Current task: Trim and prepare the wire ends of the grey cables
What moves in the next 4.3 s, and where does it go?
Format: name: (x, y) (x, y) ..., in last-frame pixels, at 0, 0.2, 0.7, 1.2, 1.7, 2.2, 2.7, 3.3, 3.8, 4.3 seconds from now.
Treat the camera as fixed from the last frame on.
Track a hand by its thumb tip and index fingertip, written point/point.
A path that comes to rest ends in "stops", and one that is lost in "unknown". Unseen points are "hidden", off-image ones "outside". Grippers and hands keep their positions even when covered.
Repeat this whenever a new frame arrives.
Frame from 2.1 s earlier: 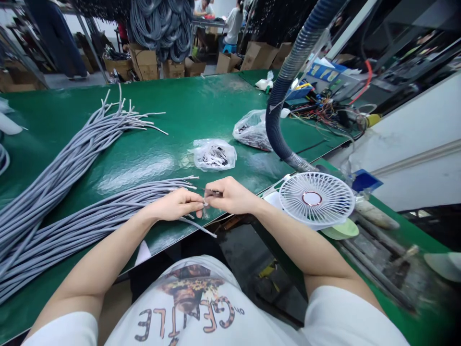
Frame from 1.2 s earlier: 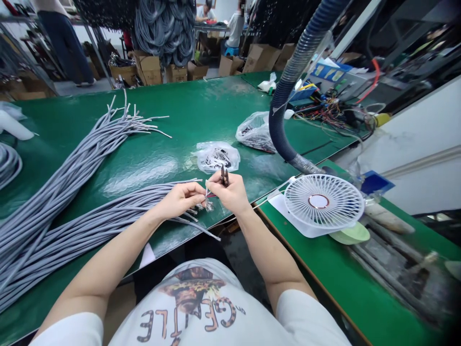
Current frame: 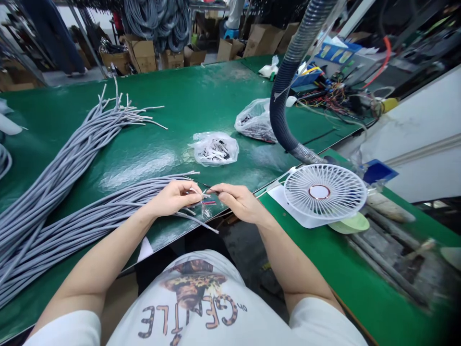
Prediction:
black thread snips: (212, 191) hidden hidden hidden (210, 205) (222, 179) (247, 158) (215, 176) (210, 167) (208, 164)
grey cable with stripped end: (200, 197) (200, 199) (200, 206) (200, 207) (198, 208) (195, 202) (187, 191) (189, 179) (183, 179) (184, 177)
left hand: (205, 197)/(200, 200) (205, 199)/(200, 202) (204, 202)/(200, 206) (203, 205)/(200, 207) (205, 201)/(201, 204) (208, 198)/(205, 200) (202, 196)/(198, 189) (191, 181)/(190, 181) (186, 176)/(183, 172) (186, 178)/(183, 170)
right hand: (217, 195)/(208, 196) (216, 201)/(207, 198) (214, 208)/(203, 209) (214, 209)/(202, 211) (213, 205)/(205, 207) (209, 179)/(212, 184) (228, 157)/(225, 159) (195, 177)/(195, 180) (192, 170)/(196, 174) (189, 169)/(193, 172)

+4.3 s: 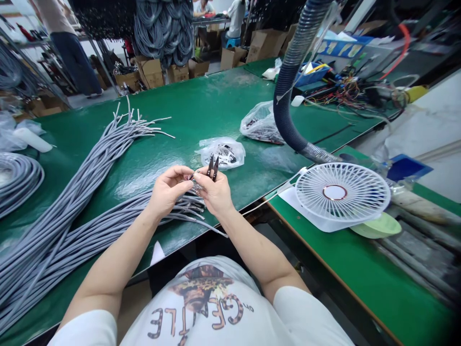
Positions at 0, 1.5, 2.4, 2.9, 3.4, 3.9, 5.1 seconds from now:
black thread snips: (212, 169) (207, 182) (219, 173) (206, 168) (205, 187) (206, 188) (213, 192)
grey cable with stripped end: (190, 183) (183, 184) (186, 181) (186, 180) (187, 185) (190, 188) (193, 195)
left hand: (192, 183)/(189, 175) (179, 171)/(186, 184) (191, 182)/(197, 168) (188, 180)/(194, 177) (189, 182)/(194, 177) (196, 186)/(200, 180) (202, 186)/(200, 189)
right hand: (195, 175)/(198, 177) (192, 183)/(191, 186) (201, 176)/(200, 173) (195, 171)/(196, 178) (201, 189)/(195, 184) (200, 190)/(195, 185) (207, 199)/(209, 204)

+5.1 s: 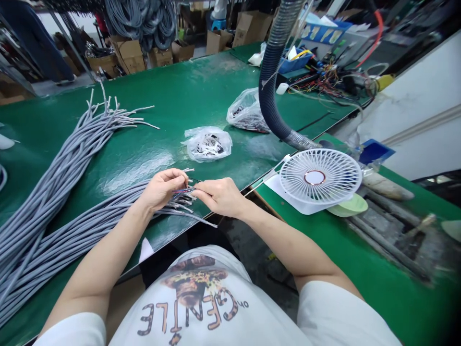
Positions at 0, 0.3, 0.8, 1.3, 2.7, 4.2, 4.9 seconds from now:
black thread snips: (200, 184) (198, 186) (204, 181) hidden (234, 167) (222, 169) (222, 169)
grey cable with stripped end: (179, 188) (177, 190) (182, 191) (187, 207) (179, 172) (165, 157) (165, 157)
thin black pick tool: hidden hidden hidden (204, 183) (204, 183) (195, 179) (183, 172)
left hand: (187, 178)/(186, 181) (189, 178)/(187, 182) (189, 180)/(188, 181) (193, 216)/(198, 207) (177, 175)/(177, 173) (167, 168)/(169, 172) (169, 169)/(174, 169)

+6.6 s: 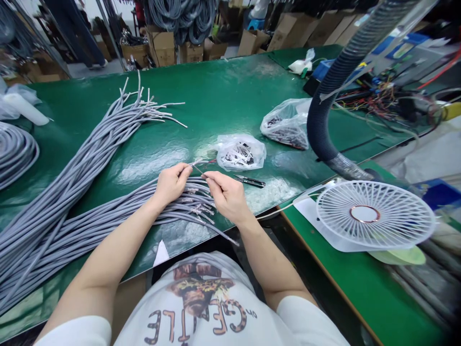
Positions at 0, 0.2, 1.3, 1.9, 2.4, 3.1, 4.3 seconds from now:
grey cable with stripped end: (192, 165) (189, 163) (189, 165) (187, 162) (190, 166) (194, 172) (195, 175)
thin black pick tool: (200, 172) (203, 171) (200, 170) (199, 170) (195, 169) (209, 173) (213, 178)
right hand: (208, 179)/(198, 176) (209, 178)/(202, 175) (204, 174)/(195, 171) (204, 175)/(197, 174) (198, 172)/(191, 171) (214, 177)/(207, 174) (217, 180)/(214, 181)

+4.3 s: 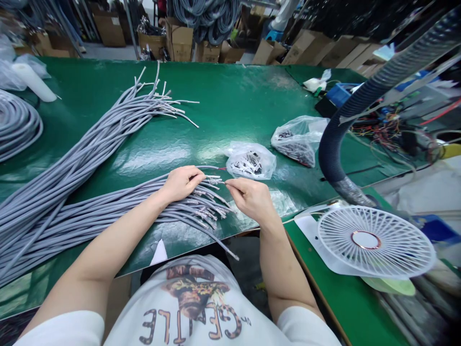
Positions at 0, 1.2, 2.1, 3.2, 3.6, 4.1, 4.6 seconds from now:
black thread snips: (267, 195) (267, 195) (267, 195) (254, 186) (252, 185) (251, 191) (226, 186)
grey cable with stripped end: (205, 177) (206, 177) (194, 156) (192, 156) (201, 166) (205, 168) (205, 169)
thin black pick tool: (223, 183) (240, 167) (226, 157) (249, 169) (252, 203) stops
left hand: (204, 176)/(204, 181) (203, 178)/(207, 177) (194, 159)/(195, 156) (193, 158)/(193, 157) (202, 167)/(200, 169) (208, 170)/(202, 178) (206, 169)/(199, 181)
right hand: (228, 185)/(223, 186) (222, 173)/(220, 171) (204, 152)/(201, 159) (229, 173)/(226, 179) (248, 186)/(245, 182) (246, 187)/(245, 190) (216, 181)/(215, 185)

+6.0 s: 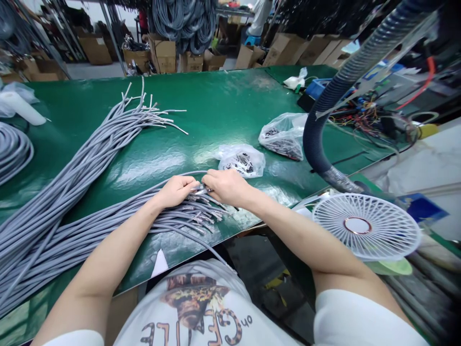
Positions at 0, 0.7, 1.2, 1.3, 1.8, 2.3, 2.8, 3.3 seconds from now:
black thread snips: (205, 186) (221, 173) (207, 177) (208, 171) (210, 180) (213, 170) (211, 198) (199, 211)
grey cable with stripped end: (198, 185) (196, 177) (196, 186) (198, 187) (193, 174) (194, 192) (192, 204) (191, 207)
left hand: (200, 183)/(190, 194) (192, 175)/(192, 185) (198, 185)/(192, 196) (199, 188)/(196, 197) (194, 177)/(195, 174) (195, 193)/(196, 195) (193, 205)/(188, 206) (192, 205)/(189, 209)
right hand: (207, 185)/(207, 188) (206, 177)/(203, 175) (201, 184)/(205, 188) (198, 183)/(205, 186) (199, 175)/(203, 181) (195, 176)/(201, 179) (205, 197)/(200, 197) (199, 212)/(190, 208)

